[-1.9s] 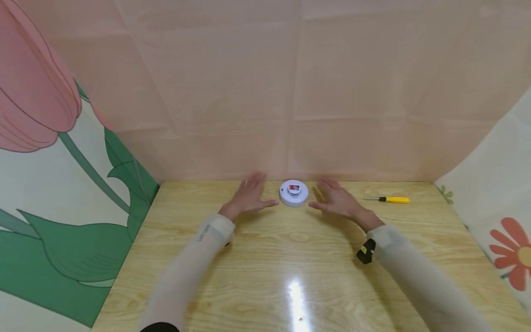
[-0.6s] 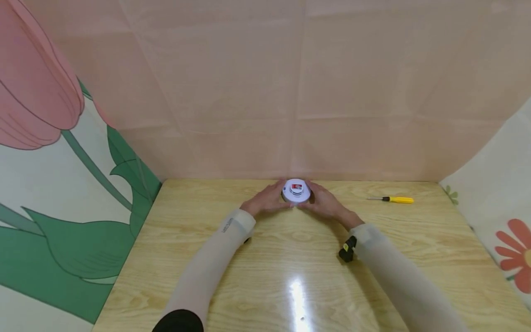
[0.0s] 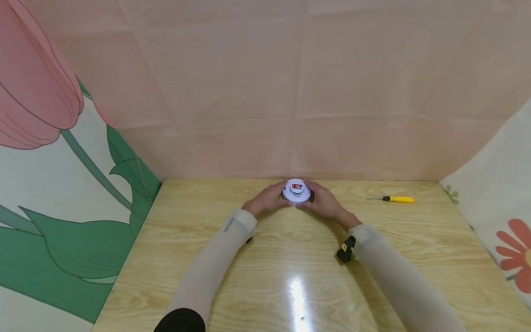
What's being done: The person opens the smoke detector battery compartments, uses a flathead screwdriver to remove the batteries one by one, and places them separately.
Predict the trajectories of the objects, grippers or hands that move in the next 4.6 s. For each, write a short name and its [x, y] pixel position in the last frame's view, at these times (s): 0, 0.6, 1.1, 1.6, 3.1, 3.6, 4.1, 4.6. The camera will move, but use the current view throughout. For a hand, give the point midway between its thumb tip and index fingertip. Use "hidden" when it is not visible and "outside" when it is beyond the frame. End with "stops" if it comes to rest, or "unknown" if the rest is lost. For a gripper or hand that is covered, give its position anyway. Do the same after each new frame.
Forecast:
round white smoke detector: [297, 191] [298, 190] [298, 187] [299, 190] [294, 208] stops
white oblong mounting plate: hidden hidden hidden [299, 193] [294, 207] stops
left hand: [300, 190] [302, 191] [301, 188] [301, 192] [298, 203] [298, 204] [298, 207] [297, 208]
right hand: [309, 192] [311, 191] [313, 186] [313, 188] [308, 210] stops

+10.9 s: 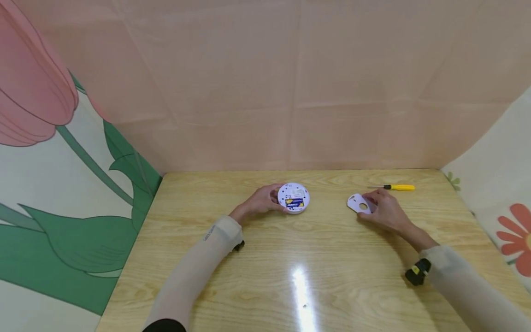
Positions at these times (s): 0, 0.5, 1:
right hand: [371, 206] [371, 208] [386, 196]

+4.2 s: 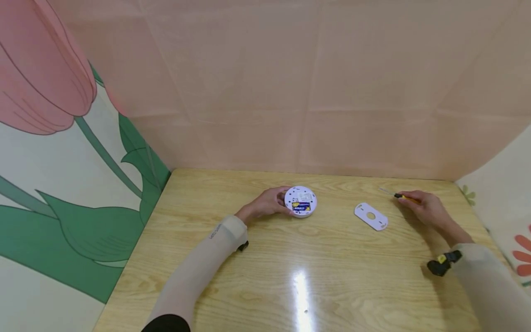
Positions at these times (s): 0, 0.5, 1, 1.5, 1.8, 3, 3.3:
yellow-handled screwdriver: [402, 196] [388, 193] [375, 191] [360, 195] [352, 194] [330, 202] [328, 201]
right hand: [410, 197] [398, 194] [384, 193] [370, 197] [361, 196] [343, 205] [342, 204]

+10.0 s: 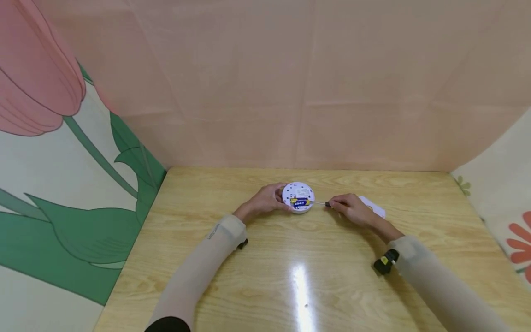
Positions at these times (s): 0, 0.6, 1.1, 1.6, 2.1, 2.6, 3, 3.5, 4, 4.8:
yellow-handled screwdriver: [329, 204] [331, 200] [332, 199] [339, 197] [344, 195] [344, 194] [344, 193] [342, 191] [338, 189] [330, 187]
left hand: [303, 197] [303, 199] [301, 190] [305, 184] [302, 187] [297, 194] [296, 198] [299, 188] [299, 191] [299, 200]
right hand: [338, 205] [342, 201] [343, 200] [348, 198] [354, 195] [353, 195] [352, 193] [351, 191] [347, 189] [342, 190]

